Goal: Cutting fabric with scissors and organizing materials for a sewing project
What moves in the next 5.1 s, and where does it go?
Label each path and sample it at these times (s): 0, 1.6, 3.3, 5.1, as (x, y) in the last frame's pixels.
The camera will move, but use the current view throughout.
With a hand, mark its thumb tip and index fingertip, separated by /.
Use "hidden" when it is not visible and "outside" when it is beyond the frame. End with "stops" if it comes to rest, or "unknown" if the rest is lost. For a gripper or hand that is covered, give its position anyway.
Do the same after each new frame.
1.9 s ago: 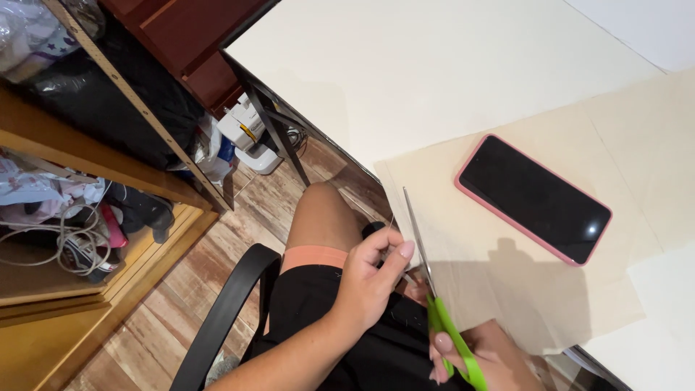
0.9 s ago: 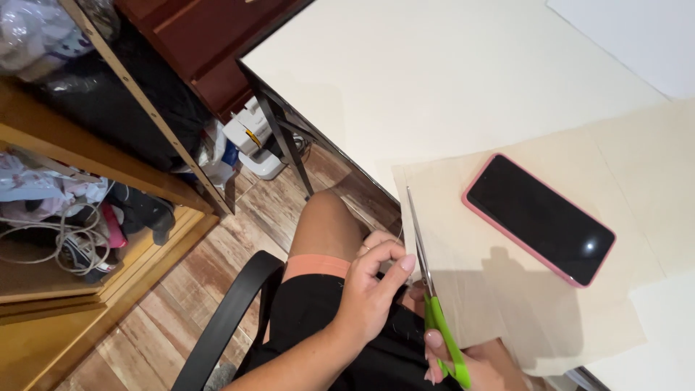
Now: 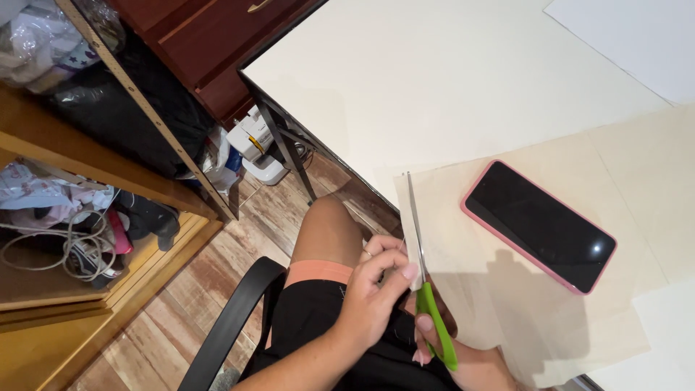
green-handled scissors: (425, 282) hidden outside outside
beige fabric sheet: (572, 241) (581, 211) stops
left hand: (414, 267)/(410, 281) (402, 211)/(404, 224) outside unknown

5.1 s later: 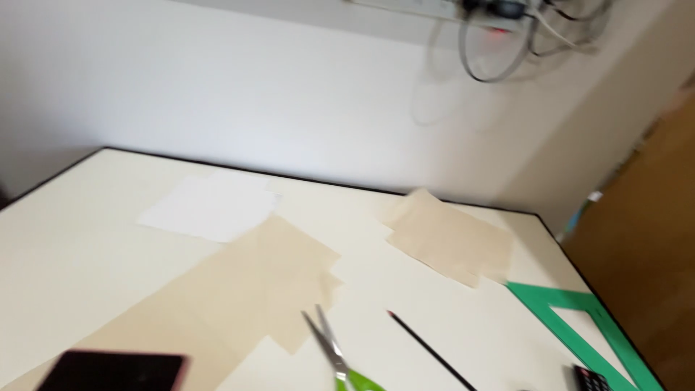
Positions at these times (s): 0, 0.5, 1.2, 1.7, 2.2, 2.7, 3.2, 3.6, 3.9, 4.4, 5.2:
green-handled scissors: (341, 369) (341, 369) (341, 369) (341, 369) (341, 369) (341, 369) (341, 369) (341, 369) (355, 374) outside outside
smartphone in pink case: (114, 373) (114, 373) (99, 376) (234, 286) (184, 311) (177, 323) stops
beige fabric sheet: (223, 315) (223, 315) (184, 339) (131, 372) (141, 367) (149, 369) (151, 360) stops

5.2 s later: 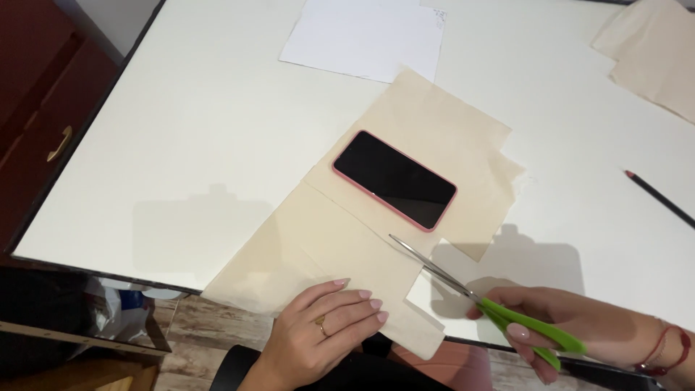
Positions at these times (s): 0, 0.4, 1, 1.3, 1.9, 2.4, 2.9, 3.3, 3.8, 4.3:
green-handled scissors: (480, 301) (483, 289) (482, 288) (481, 288) (481, 288) (483, 290) (476, 287) (452, 276) (451, 279) (434, 265)
right hand: (500, 329)/(465, 322) (502, 323)/(464, 316) (501, 328)/(462, 318) (498, 325)/(463, 319) (507, 331)/(465, 320) (507, 325)/(468, 320) (502, 328)/(465, 317) (479, 316)/(445, 307) (479, 321)/(448, 312) (465, 301)/(437, 298)

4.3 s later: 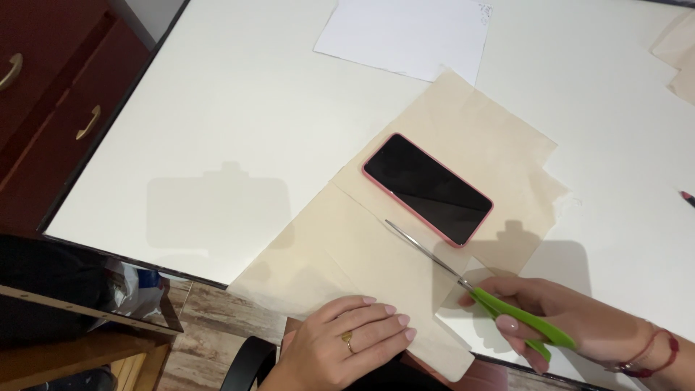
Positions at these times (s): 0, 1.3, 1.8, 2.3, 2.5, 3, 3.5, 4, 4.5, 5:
green-handled scissors: (472, 290) (451, 282) (441, 278) (435, 275) (422, 265) (419, 262) (401, 253) (391, 250) (382, 248) (367, 232)
beige fabric sheet: (402, 228) (399, 232) (399, 234) (397, 234) (397, 233) (398, 233) (395, 231) (392, 228) (391, 226) (395, 216)
left hand: (392, 336)/(411, 334) (383, 346)/(404, 342) (382, 352)/(403, 346) (383, 351)/(401, 346) (385, 353)/(401, 348) (386, 356)/(401, 349) (383, 357)/(400, 350) (383, 361)/(398, 351) (376, 357)/(396, 348) (374, 355)/(401, 342)
right hand: (490, 321)/(459, 312) (458, 309)/(479, 316) (452, 304)/(441, 312) (448, 300)/(428, 296) (436, 284)/(425, 286) (435, 283)/(421, 283) (420, 272)/(408, 270) (410, 267)/(396, 261) (403, 266)/(392, 264) (389, 244)/(396, 257)

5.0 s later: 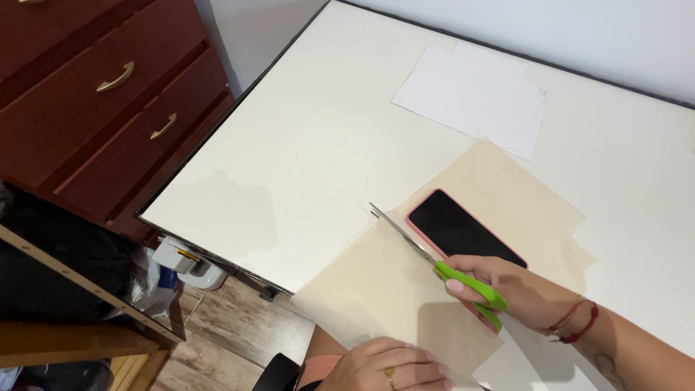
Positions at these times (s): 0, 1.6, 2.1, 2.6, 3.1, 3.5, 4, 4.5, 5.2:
green-handled scissors: (439, 266) (502, 242) (663, 319) outside outside stops
smartphone in pink case: (465, 234) (465, 234) (465, 234) (465, 234) (448, 228) (609, 304) outside outside outside
beige fabric sheet: (445, 258) (501, 234) (501, 234) (501, 234) (501, 234) (501, 234) (501, 234) (513, 248) outside
notched beige fabric piece: hidden (350, 300) (279, 225) (299, 190) (299, 190) (295, 192) (342, 173) (336, 184) (336, 184)
left hand: (423, 389)/(450, 381) (403, 367)/(412, 356) (342, 222)/(327, 181) (440, 252)/(429, 198) (433, 208)/(430, 177) (357, 215)/(367, 184) (416, 190)/(410, 162) (436, 264)/(432, 210) (665, 142)/(643, 149)
right hand: (443, 284)/(445, 298) (512, 262)/(477, 235) unknown

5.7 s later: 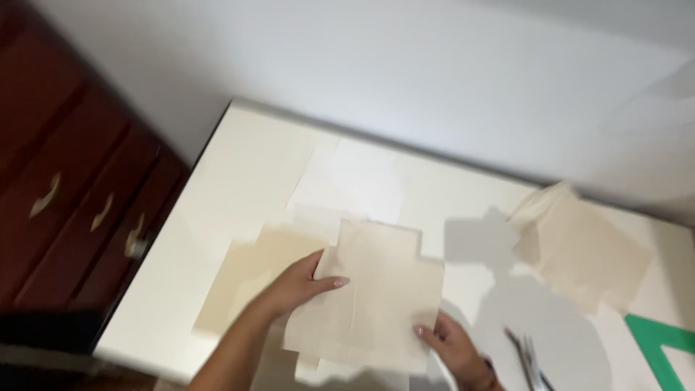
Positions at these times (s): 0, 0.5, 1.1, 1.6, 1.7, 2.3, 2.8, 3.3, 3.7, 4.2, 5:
beige fabric sheet: (371, 299) (293, 296) (293, 291) (302, 289) (305, 289) (307, 297) (301, 295) (296, 291) stops
creased beige fabric piece: (586, 250) (586, 250) (586, 250) (586, 250) (586, 250) (586, 250) (586, 250) (586, 250) (586, 250) (561, 240) (588, 270)
left hand: (344, 279)/(346, 260) (224, 288)/(218, 256) (230, 267)/(232, 242) (238, 258)/(246, 246) (241, 259)/(248, 245) (240, 265)/(249, 250) (240, 262)/(243, 245) (260, 274)/(256, 243) (356, 328)/(352, 291) (377, 317)/(366, 289) (475, 366)/(458, 300)
right hand: (418, 324)/(412, 311) (328, 332)/(347, 342) (318, 318)/(325, 325) (325, 313)/(331, 322) (327, 315)/(333, 322) (327, 324)/(342, 323) (321, 333)/(339, 332) (376, 326)/(380, 327) (554, 298)/(563, 296) (595, 263)/(605, 272) (581, 286)/(657, 242)

